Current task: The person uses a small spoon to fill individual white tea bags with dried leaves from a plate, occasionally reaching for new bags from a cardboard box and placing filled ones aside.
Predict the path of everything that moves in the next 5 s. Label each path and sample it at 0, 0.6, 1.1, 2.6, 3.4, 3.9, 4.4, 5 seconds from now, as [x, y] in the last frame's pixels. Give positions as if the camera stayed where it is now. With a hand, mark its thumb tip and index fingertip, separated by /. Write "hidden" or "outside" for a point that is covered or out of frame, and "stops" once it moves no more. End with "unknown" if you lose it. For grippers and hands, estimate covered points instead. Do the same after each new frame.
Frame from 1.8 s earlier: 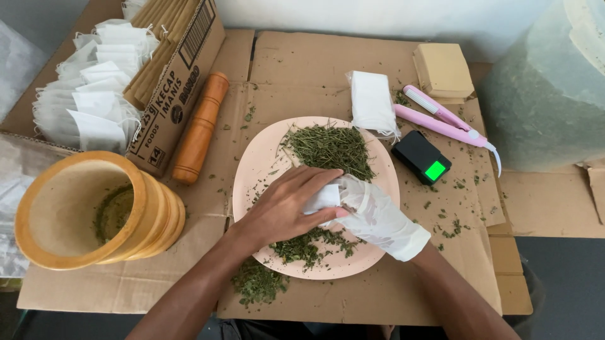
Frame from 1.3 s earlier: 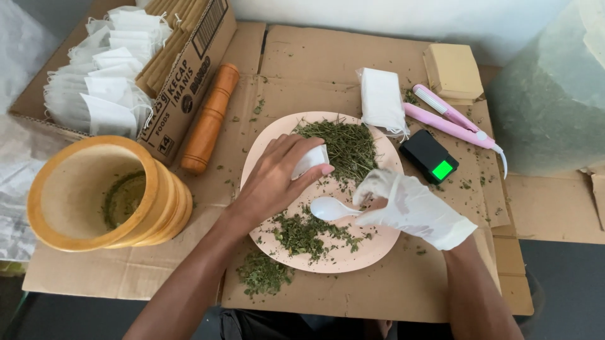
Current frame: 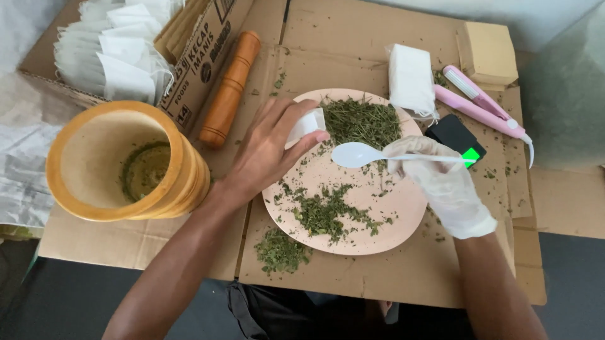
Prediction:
white tea bag: [307, 126] [312, 128] [312, 129] [320, 147] [322, 146] [322, 142] [322, 147] [321, 147]
white plastic spoon: [386, 157] [361, 194] [351, 190] [403, 155] [363, 134] [422, 170] [370, 188] [388, 168]
left hand: [325, 138]/[317, 106] [331, 141]/[325, 109] [331, 142]/[325, 109] [336, 169]/[330, 125] [339, 166]/[334, 128] [338, 161]/[334, 126] [340, 167]/[335, 131] [337, 168]/[331, 130]
right hand: [404, 170]/[391, 157] [367, 191]/[359, 193] [352, 192]/[346, 193] [406, 150]/[401, 151] [371, 126]/[373, 119] [420, 157]/[419, 162] [372, 178]/[368, 178] [397, 158]/[390, 158]

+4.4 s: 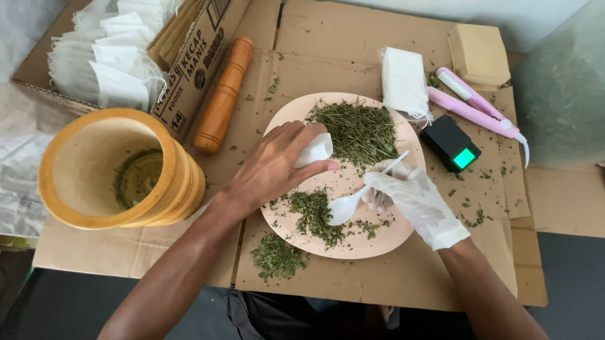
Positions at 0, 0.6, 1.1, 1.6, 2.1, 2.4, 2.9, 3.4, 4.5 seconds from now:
white plastic spoon: [365, 190] [382, 169] [378, 137] [354, 140] [363, 158] [353, 162] [355, 188] [385, 138] [379, 129]
left hand: [334, 169]/[328, 133] [332, 171]/[324, 132] [334, 178]/[326, 136] [334, 177]/[329, 139] [322, 155]/[317, 122] [325, 158]/[319, 123] [324, 160]/[322, 127] [327, 165]/[326, 131] [331, 165]/[333, 121]
right hand: [367, 180]/[363, 180] [391, 159]/[384, 159] [376, 131]/[372, 129] [350, 140]/[348, 134] [367, 160]/[358, 156] [356, 165]/[351, 159] [357, 180]/[352, 175] [393, 126]/[388, 129] [375, 127]/[374, 133]

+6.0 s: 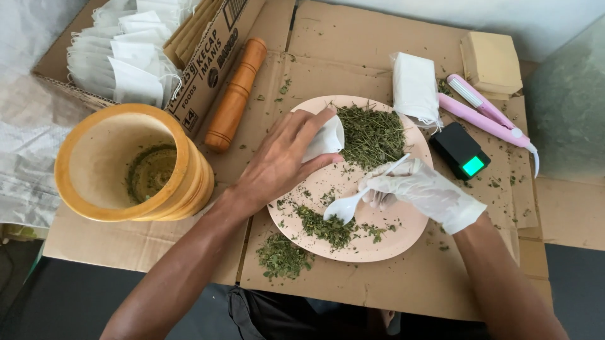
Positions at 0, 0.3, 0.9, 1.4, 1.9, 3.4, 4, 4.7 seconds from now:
white plastic spoon: [363, 193] [371, 186] [396, 132] [385, 149] [381, 189] [373, 190] [382, 174] [381, 144]
right hand: [368, 183]/[361, 185] [378, 171]/[370, 175] [396, 125]/[391, 129] [379, 166]/[382, 151] [385, 191]/[379, 181] [371, 182]/[369, 182] [387, 167]/[377, 165] [374, 152]/[374, 144]

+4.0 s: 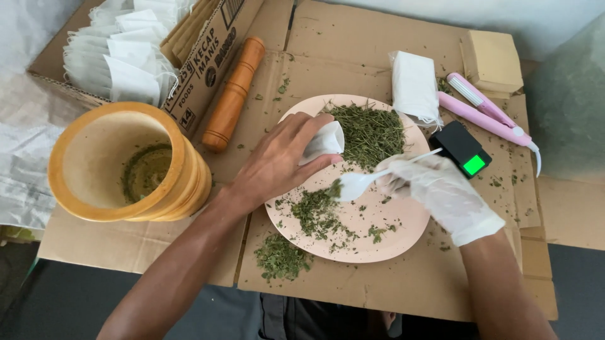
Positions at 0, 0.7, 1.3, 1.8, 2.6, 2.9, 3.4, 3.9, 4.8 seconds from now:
white plastic spoon: [383, 173] [381, 141] [378, 169] [387, 178] [359, 201] [394, 175] [387, 150] [407, 160] [374, 200]
right hand: [387, 166]/[377, 164] [374, 150]/[375, 141] [383, 171]/[381, 162] [393, 181]/[389, 172] [375, 192]/[367, 195] [401, 172]/[395, 166] [397, 147]/[402, 132] [407, 163]/[412, 151] [379, 189]/[372, 183]

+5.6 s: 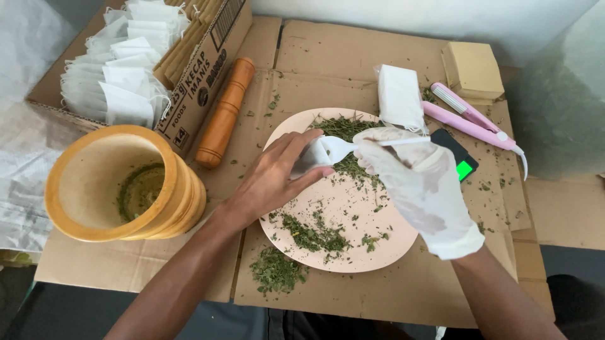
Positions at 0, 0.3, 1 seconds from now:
white plastic spoon: [366, 145] [373, 144] [333, 206]
right hand: [361, 147]/[357, 140] [365, 151]/[361, 136] [344, 204]/[334, 195]

